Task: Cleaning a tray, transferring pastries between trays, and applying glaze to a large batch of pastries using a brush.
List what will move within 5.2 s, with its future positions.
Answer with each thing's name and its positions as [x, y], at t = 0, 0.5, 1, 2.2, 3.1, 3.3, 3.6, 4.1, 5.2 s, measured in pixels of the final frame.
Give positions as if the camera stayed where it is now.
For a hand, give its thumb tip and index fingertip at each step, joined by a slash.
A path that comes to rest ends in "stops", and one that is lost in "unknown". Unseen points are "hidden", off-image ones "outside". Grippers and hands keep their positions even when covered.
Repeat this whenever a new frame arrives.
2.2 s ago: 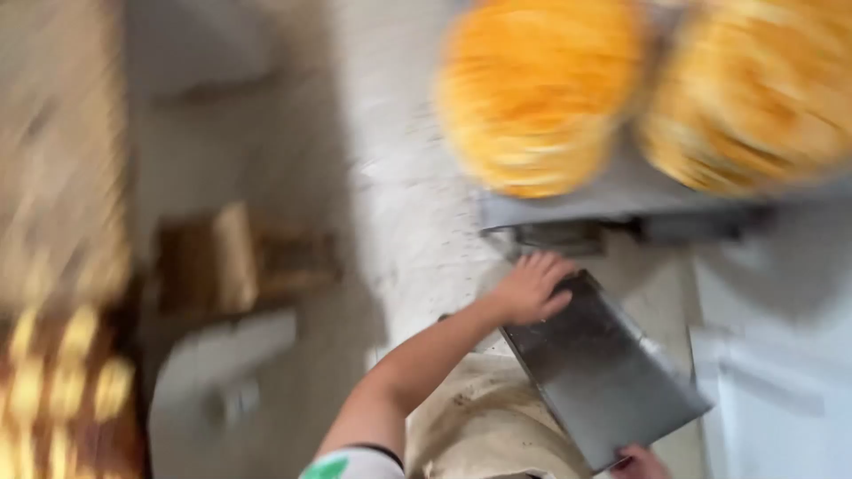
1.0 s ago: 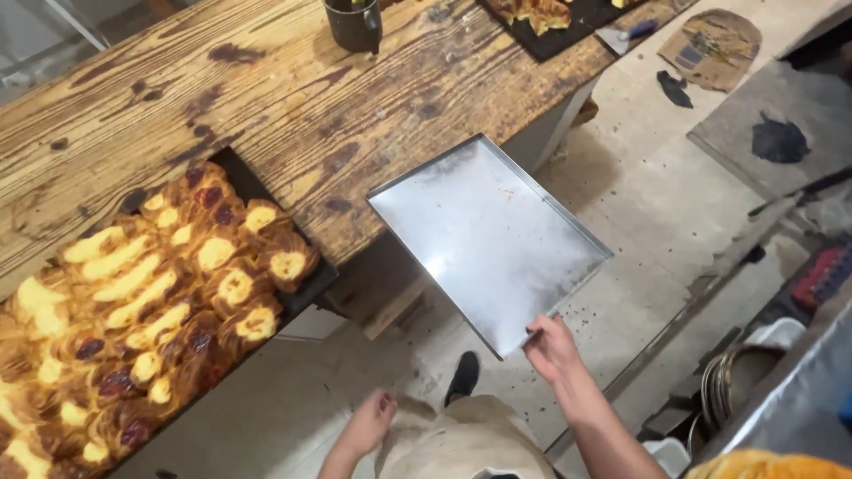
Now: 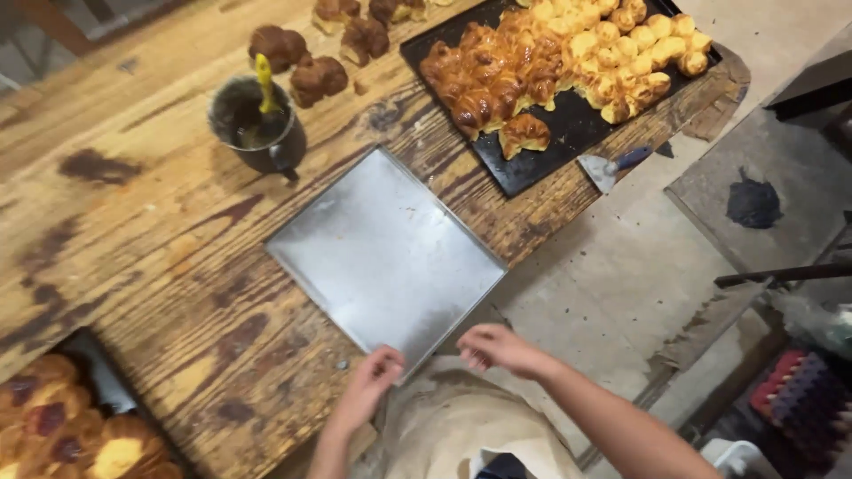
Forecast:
silver metal tray: [386, 259] [373, 269] [389, 247] [390, 251] [393, 250] [393, 249] [385, 245] [398, 244] [393, 248]
metal scraper with blue handle: [611, 168] [608, 166] [497, 250] [413, 189] [378, 222] [339, 269] [403, 229] [440, 253] [456, 302]
left hand: [399, 367]/[401, 363] [297, 311]/[294, 312] [302, 287]/[294, 291] [312, 278]/[289, 271] [313, 281]/[291, 273] [307, 285]/[291, 273] [305, 285]/[288, 274] [314, 286]/[297, 273] [304, 286]/[282, 278]
right hand: [466, 334]/[462, 342] [620, 179]/[624, 158] [511, 253]/[525, 236] [410, 206]/[443, 198] [374, 234]/[386, 214] [348, 272]/[347, 251] [401, 245]/[415, 224] [440, 265]/[449, 244] [448, 312]/[459, 296]

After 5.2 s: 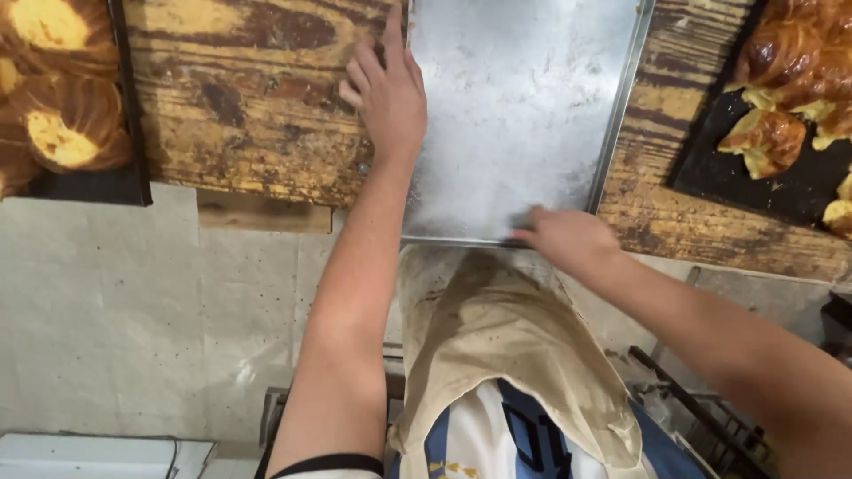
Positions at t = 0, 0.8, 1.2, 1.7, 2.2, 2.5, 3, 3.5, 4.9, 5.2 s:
silver metal tray: [516, 106] [521, 100] [523, 95] [520, 96] [519, 99] [525, 78] [521, 70] [520, 75] [513, 88] [514, 88]
metal scraper with blue handle: [519, 226] [596, 124] [632, 21] [473, 0] [517, 34] outside outside [454, 73] [459, 32] [433, 172]
left hand: [400, 44]/[391, 10] [405, 62]/[404, 21] [407, 56]/[402, 21] [407, 58]/[398, 19] [402, 55]/[395, 18] [402, 54]/[395, 16] [402, 48]/[399, 15] [393, 53]/[397, 27] [387, 63]/[400, 40] [391, 62]/[401, 41]
right hand: [508, 231]/[524, 221] [584, 135]/[600, 163] [616, 46]/[652, 64] [472, 23]/[502, 11] [541, 49]/[540, 12] outside outside [439, 60]/[441, 66] [445, 6]/[453, 19] [421, 148]/[430, 155]

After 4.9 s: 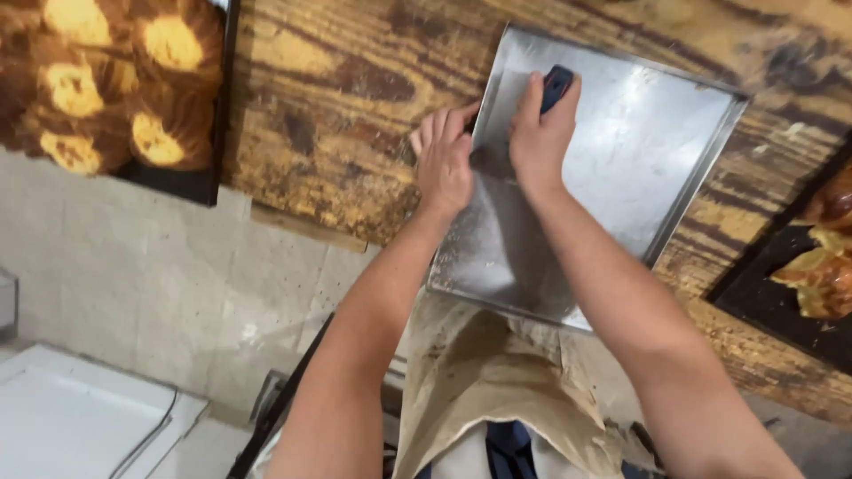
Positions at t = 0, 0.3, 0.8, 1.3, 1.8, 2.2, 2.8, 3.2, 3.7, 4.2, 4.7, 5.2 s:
silver metal tray: [579, 184] [580, 183] [584, 197] [553, 213] [556, 226] [575, 232] [581, 230] [578, 202] [579, 200] [576, 187] [575, 189] [583, 222]
metal scraper with blue handle: [539, 113] [480, 235] [547, 284] [502, 283] [465, 274] [392, 268] [605, 340] [639, 271] [701, 148] [612, 98] [520, 69] [517, 121]
left hand: [463, 131]/[480, 107] [467, 133]/[481, 109] [485, 125]/[482, 105] [444, 245]/[460, 203] [429, 232]/[445, 200] [302, 266]/[316, 245] [466, 196]/[447, 160] [478, 179]/[468, 138] [480, 176]/[469, 134] [478, 173]/[463, 131] [478, 170]/[464, 127] [459, 177]/[461, 141]
right hand: [531, 88]/[536, 100] [475, 211]/[482, 216] [575, 292]/[575, 277] [512, 298]/[534, 276] [466, 284]/[491, 272] [402, 280]/[428, 268] [601, 349]/[609, 348] [624, 280]/[624, 294] [679, 162]/[681, 185] [616, 120]/[639, 108] [524, 92]/[547, 74] [516, 143]/[553, 122]

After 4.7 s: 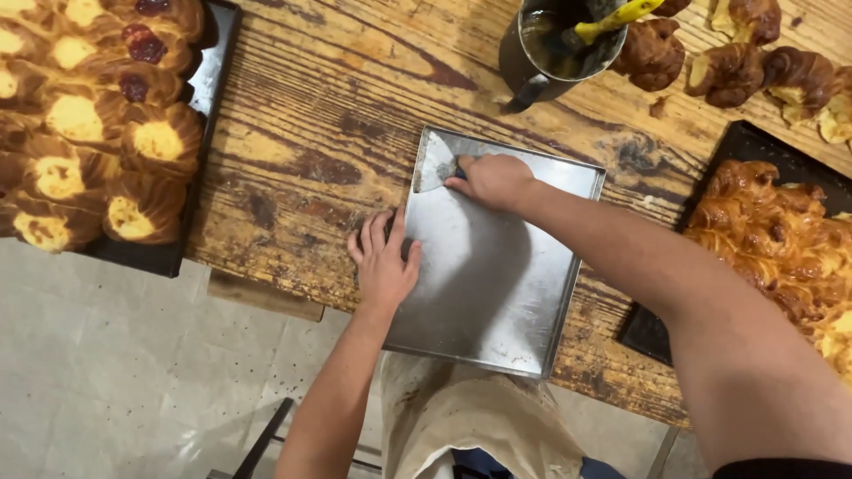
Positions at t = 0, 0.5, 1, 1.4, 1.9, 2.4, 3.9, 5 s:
silver metal tray: [490, 253] [497, 275] [491, 279] [496, 275] [480, 266] [463, 313] [480, 269] [475, 278]
metal scraper with blue handle: [442, 166] [439, 199] [535, 346] [416, 320] [594, 369] [599, 377] stops
left hand: [416, 242]/[403, 209] [399, 247]/[401, 219] [392, 287]/[398, 249] [381, 285]/[388, 252] [373, 328]/[370, 321] [337, 355]/[340, 352] [354, 308]/[384, 285] [360, 331]/[382, 332]
right hand: [446, 182]/[465, 170] [440, 219]/[469, 204] [532, 367]/[550, 356] [423, 344]/[439, 326] [587, 389]/[598, 386] [549, 336]/[553, 326] [585, 332]/[571, 319] [551, 440]/[557, 431]

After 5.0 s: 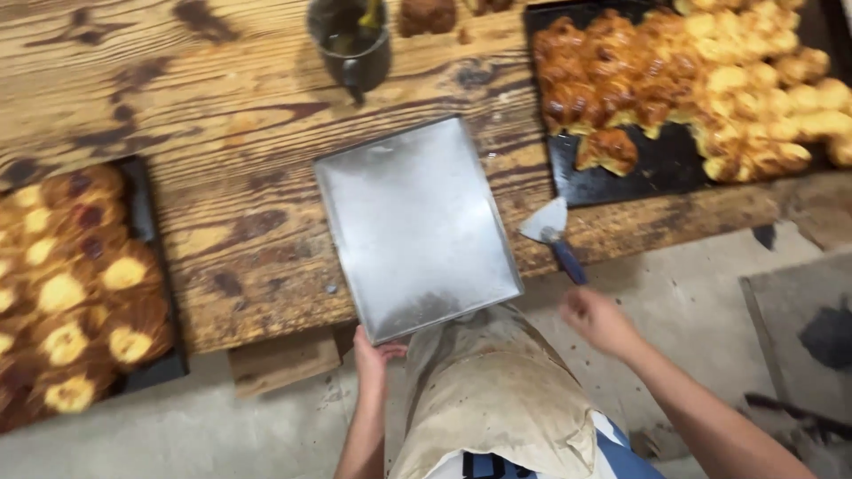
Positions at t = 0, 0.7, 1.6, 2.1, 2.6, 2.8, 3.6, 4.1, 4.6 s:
metal scraper with blue handle: [552, 236] [587, 282] [698, 200] [663, 171] [659, 148] [630, 161] [610, 188] [592, 128] [591, 124]
single glazed croissant: [606, 150] [606, 150] [606, 150] [606, 150] [614, 145] [589, 151] [447, 135] stops
left hand: [359, 329]/[382, 324] [382, 357]/[386, 361] [540, 316]/[538, 331] [614, 192]/[610, 179] [603, 157]/[583, 143] [579, 165]/[560, 149] [443, 151]/[413, 144] [541, 138]/[531, 124] [556, 54]/[543, 50]
right hand: [562, 313]/[565, 305] [598, 307]/[601, 303] [699, 238]/[694, 232] [668, 200]/[655, 201] [659, 180]/[650, 172] [638, 190]/[631, 178] [633, 216]/[620, 211] [591, 146]/[582, 150] [593, 146]/[586, 152]

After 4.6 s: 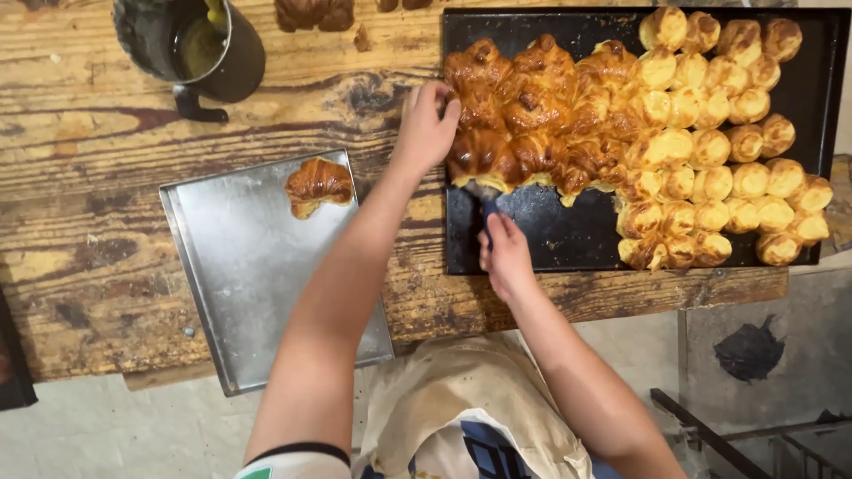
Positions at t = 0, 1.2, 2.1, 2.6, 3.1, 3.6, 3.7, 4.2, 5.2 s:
metal scraper with blue handle: [486, 198] [494, 220] [542, 187] [549, 161] [557, 195] [570, 143] [569, 169] [565, 285] [284, 319]
row of three glazed croissants: [538, 109] [538, 109] [538, 109] [546, 105] [544, 116] [549, 94] [563, 95] [552, 208] [176, 250]
left hand: [458, 101]/[448, 88] [487, 141]/[474, 115] [525, 117]/[512, 91] [588, 12]/[549, 19] [583, 17]/[557, 5] outside/[567, 19] outside/[585, 16] [554, 124]/[537, 136] [196, 290]/[157, 261]
right hand: [491, 216]/[485, 218] [502, 246]/[497, 243] [541, 199]/[534, 199] [547, 159]/[546, 175] [551, 190]/[541, 198] [554, 135]/[547, 133] [562, 144]/[557, 149] [565, 273]/[557, 266] [303, 347]/[310, 331]

